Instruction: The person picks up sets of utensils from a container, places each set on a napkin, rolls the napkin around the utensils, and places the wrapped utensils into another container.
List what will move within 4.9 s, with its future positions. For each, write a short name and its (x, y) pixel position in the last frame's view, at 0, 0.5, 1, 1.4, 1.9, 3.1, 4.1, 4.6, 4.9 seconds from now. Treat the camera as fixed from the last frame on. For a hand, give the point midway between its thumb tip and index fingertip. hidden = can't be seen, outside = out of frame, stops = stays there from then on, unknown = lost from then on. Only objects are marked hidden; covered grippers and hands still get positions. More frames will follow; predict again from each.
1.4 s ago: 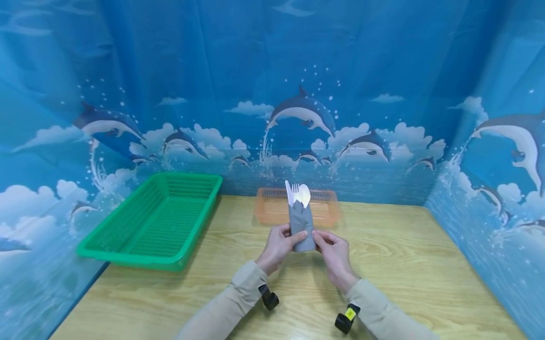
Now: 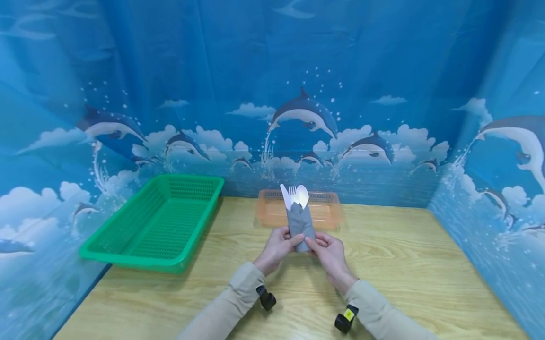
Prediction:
white plastic utensils wrapped in a gray napkin: (299, 221) (295, 217) (286, 219) (277, 218) (264, 214) (200, 208) (179, 230) (181, 235) (181, 236)
left hand: (303, 233) (299, 228) (289, 233) (277, 232) (260, 226) (198, 220) (170, 237) (174, 241) (174, 243)
right hand: (307, 235) (303, 234) (297, 241) (306, 238) (320, 233) (338, 229) (333, 232) (334, 230) unknown

